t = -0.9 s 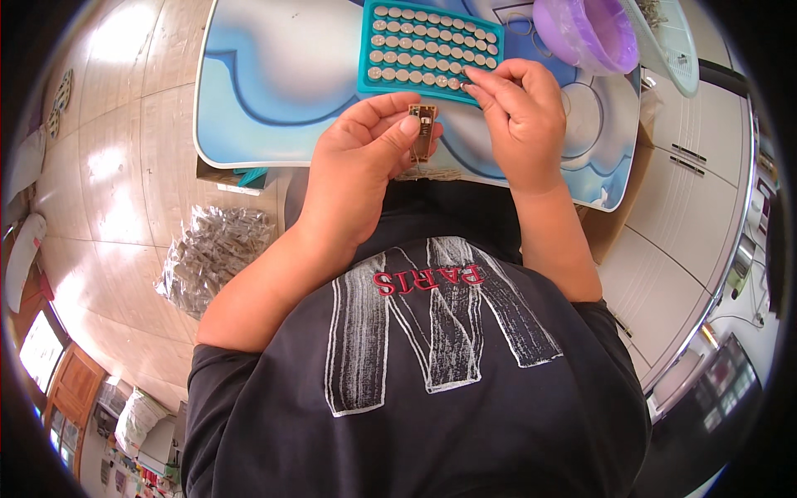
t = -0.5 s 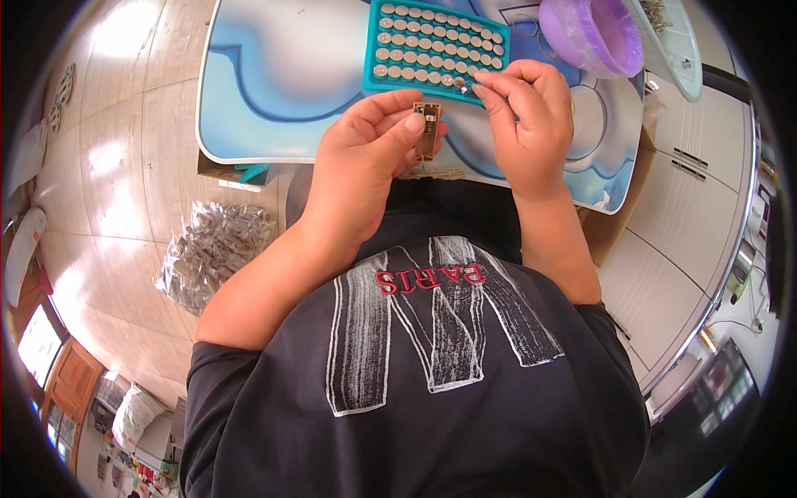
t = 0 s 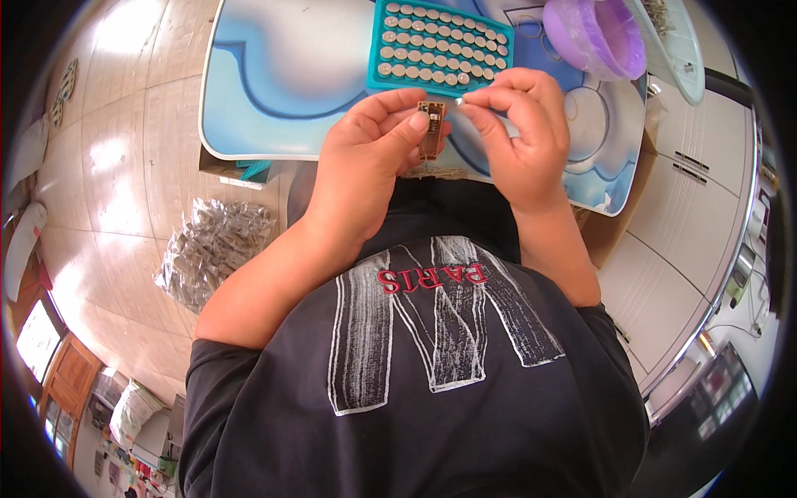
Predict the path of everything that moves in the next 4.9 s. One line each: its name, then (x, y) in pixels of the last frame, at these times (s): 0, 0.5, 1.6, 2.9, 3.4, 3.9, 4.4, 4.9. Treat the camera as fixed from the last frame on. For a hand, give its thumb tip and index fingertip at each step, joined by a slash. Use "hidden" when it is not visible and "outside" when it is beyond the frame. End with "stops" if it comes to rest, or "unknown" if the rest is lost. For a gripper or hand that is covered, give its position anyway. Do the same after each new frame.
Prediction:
brown plastic casing with circuit and keychain: (431, 128) (431, 132) (429, 132) (413, 141) (469, 175) (464, 178) (457, 140) (450, 125)
small silver button battery: (460, 101) (437, 117) (437, 113) hidden hidden hidden hidden hidden
brown plastic cover shell: hidden hidden hidden hidden (492, 149) (500, 160) (487, 146) (492, 172)
left hand: (418, 112)/(423, 99) (423, 116)/(429, 101) (420, 116)/(429, 104) (409, 113)/(425, 103) (469, 176)/(480, 159) (455, 146)/(497, 152) (446, 109)/(467, 105) (431, 96)/(457, 89)
right hand: (466, 107)/(476, 100) (445, 123)/(457, 115) (447, 119)/(459, 113) outside (514, 139)/(514, 130) (478, 207)/(498, 107) (470, 184)/(496, 100) (467, 215)/(495, 140)

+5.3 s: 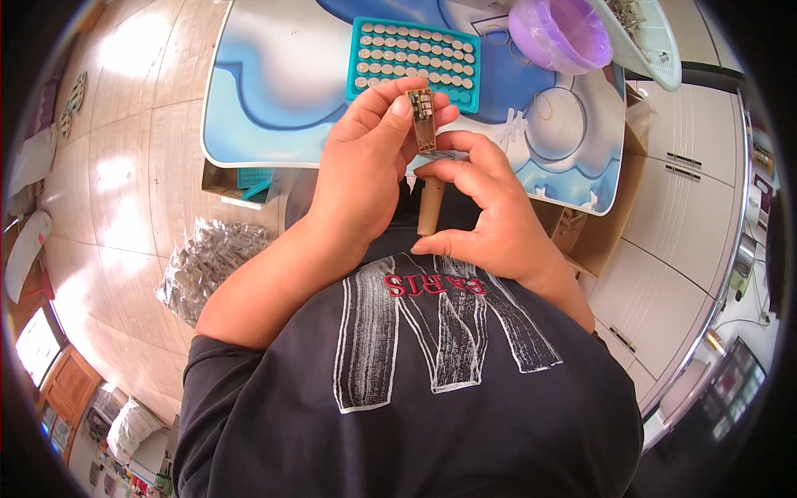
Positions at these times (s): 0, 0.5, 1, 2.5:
brown plastic casing with circuit and keychain: (422, 120) (425, 117) (429, 120) (446, 135)
brown plastic cover shell: (431, 207) (438, 202) (429, 206) (457, 134)
left hand: (399, 93)/(423, 83) (402, 94)/(424, 83) (406, 97)/(428, 86) (462, 143)/(462, 116)
right hand: (420, 250)/(429, 174) (426, 242)/(445, 166) (422, 244)/(435, 169) (444, 178)/(460, 108)

